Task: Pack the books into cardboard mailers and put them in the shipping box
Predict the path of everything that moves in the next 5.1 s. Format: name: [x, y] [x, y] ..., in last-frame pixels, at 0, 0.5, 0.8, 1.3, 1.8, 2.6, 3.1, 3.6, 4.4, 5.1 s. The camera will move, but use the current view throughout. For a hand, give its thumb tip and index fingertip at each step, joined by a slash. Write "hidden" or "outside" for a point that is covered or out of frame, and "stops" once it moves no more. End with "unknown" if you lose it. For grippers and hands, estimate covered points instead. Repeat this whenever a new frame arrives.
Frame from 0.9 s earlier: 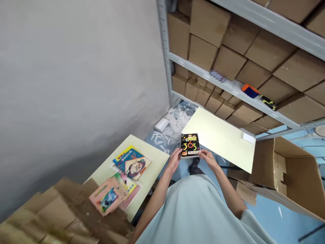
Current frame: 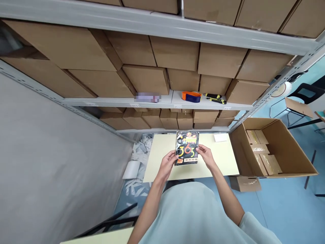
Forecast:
black "365" book: [187, 148] [187, 145] [190, 144] [193, 149] [189, 147] [194, 146] [190, 144] [193, 139] [194, 144] [178, 143]
left hand: [179, 155]/[179, 151] [181, 149]/[179, 147] [189, 150]/[188, 147] [183, 149]/[179, 142] [184, 149]/[185, 148] [185, 148]/[179, 140] [187, 147]/[186, 145] [199, 156]/[196, 147] [183, 146]/[183, 142] [171, 147]/[170, 148]
right hand: [196, 148]/[194, 145] [198, 145]/[200, 142] [188, 148]/[192, 140] [198, 147]/[197, 144] [198, 145]/[201, 138] [201, 144]/[196, 142] [201, 143]/[199, 137] [192, 146]/[192, 143] [200, 151]/[195, 146] [188, 141]/[189, 138]

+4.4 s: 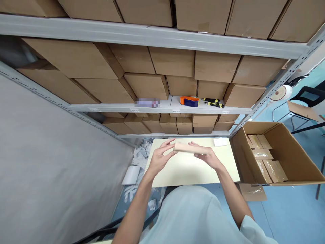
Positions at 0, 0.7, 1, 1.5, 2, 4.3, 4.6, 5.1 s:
black "365" book: [189, 148] [174, 149] [168, 146] [159, 150] [162, 150] hidden hidden [161, 150]
white foam wrapping sheet: hidden hidden hidden hidden [130, 163] [159, 171] [153, 175] [125, 180]
left hand: [177, 151]/[178, 146] [167, 151]/[166, 153] [164, 156]/[167, 153] [148, 155]/[150, 154] [150, 159]/[151, 156] [155, 176]/[156, 177] [147, 180]/[150, 179] [126, 182]/[130, 180]
right hand: [194, 156]/[190, 150] [184, 146]/[186, 142] [162, 155]/[163, 153] [157, 145]/[159, 149] [161, 149]/[165, 150] [159, 169]/[159, 167] [153, 171]/[154, 169] [123, 175]/[129, 172]

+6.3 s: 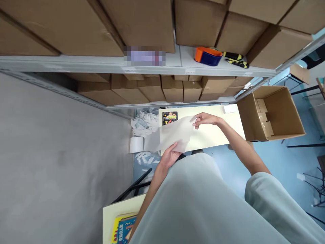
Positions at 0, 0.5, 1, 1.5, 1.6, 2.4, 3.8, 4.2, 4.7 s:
black "365" book: [170, 119] [170, 119] [170, 119] [170, 119] [170, 119] [170, 119] [175, 114] [204, 102] [228, 124]
white foam wrapping sheet: [177, 134] [188, 129] [193, 123] [215, 118] [215, 118] [200, 127] [199, 129] stops
left hand: [177, 142]/[180, 141] [203, 134]/[203, 134] [201, 130]/[204, 137] [190, 124]/[184, 122] [192, 125]/[185, 121] [194, 133]/[190, 128] [173, 108]/[170, 107] [202, 101]/[193, 100] [228, 117]/[222, 120]
right hand: [193, 127]/[191, 124] [198, 125]/[198, 127] [203, 120]/[202, 123] [242, 110]/[240, 117] [246, 111]/[246, 118] [226, 120]/[227, 119] [192, 139]/[190, 130] [217, 136]/[215, 129] [236, 127]/[229, 129]

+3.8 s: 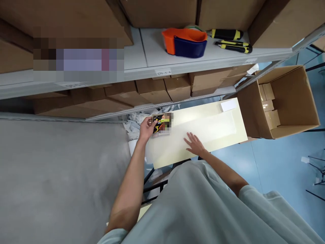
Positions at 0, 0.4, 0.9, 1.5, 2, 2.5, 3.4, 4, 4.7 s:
black "365" book: [161, 125] [191, 111] [227, 126] stops
yellow and black utility knife: [234, 47] [234, 47] [234, 47] [234, 47] [234, 47] [230, 43] [221, 132] [220, 123] [234, 116]
left hand: [156, 118]/[153, 116] [189, 112]/[178, 111] [226, 120]/[220, 122] [221, 124]/[219, 124] [216, 114]/[216, 112] [231, 66]/[231, 59] [226, 128]/[222, 134] [212, 120]/[211, 123] [216, 123]/[216, 123]
right hand: [186, 148]/[184, 138] [215, 141]/[212, 132] [236, 128]/[229, 129] [235, 131]/[232, 132] [240, 115]/[235, 115] [242, 50]/[239, 41] [225, 137]/[223, 130] [219, 123]/[220, 121] [233, 117]/[235, 115]

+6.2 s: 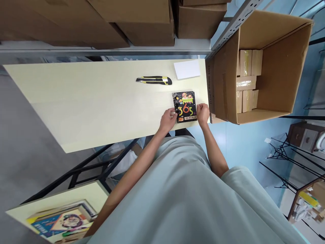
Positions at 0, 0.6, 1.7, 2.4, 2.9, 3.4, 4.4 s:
black "365" book: [185, 106] [175, 111] [162, 110] [159, 112] [159, 112] [159, 112] [163, 111]
white foam wrapping sheet: [124, 119] [118, 121] [116, 118] [112, 117] [112, 117] [112, 117] [132, 115]
left hand: [176, 114]/[175, 110] [173, 114]/[174, 110] [149, 114]/[151, 107] [145, 89]/[147, 76] unknown
right hand: [199, 105]/[199, 107] [180, 109]/[180, 109] [174, 113]/[175, 107] [161, 80]/[155, 75] unknown

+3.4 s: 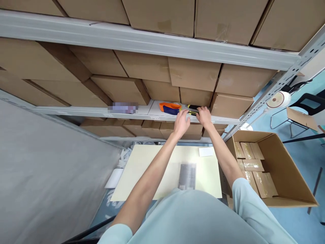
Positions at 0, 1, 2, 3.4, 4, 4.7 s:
black "365" book: [187, 176] [189, 177] [172, 177] [154, 178] [171, 177] [192, 177]
white foam wrapping sheet: [160, 178] [170, 178] [168, 177] [154, 177] [171, 177] [192, 177]
left hand: [188, 118]/[190, 111] [180, 180]/[180, 181] [165, 180]/[165, 179] unknown
right hand: [198, 113]/[197, 110] [193, 175]/[197, 176] [179, 180]/[181, 176] [152, 181]/[158, 178] [178, 181]/[180, 178] [196, 181]/[197, 178]

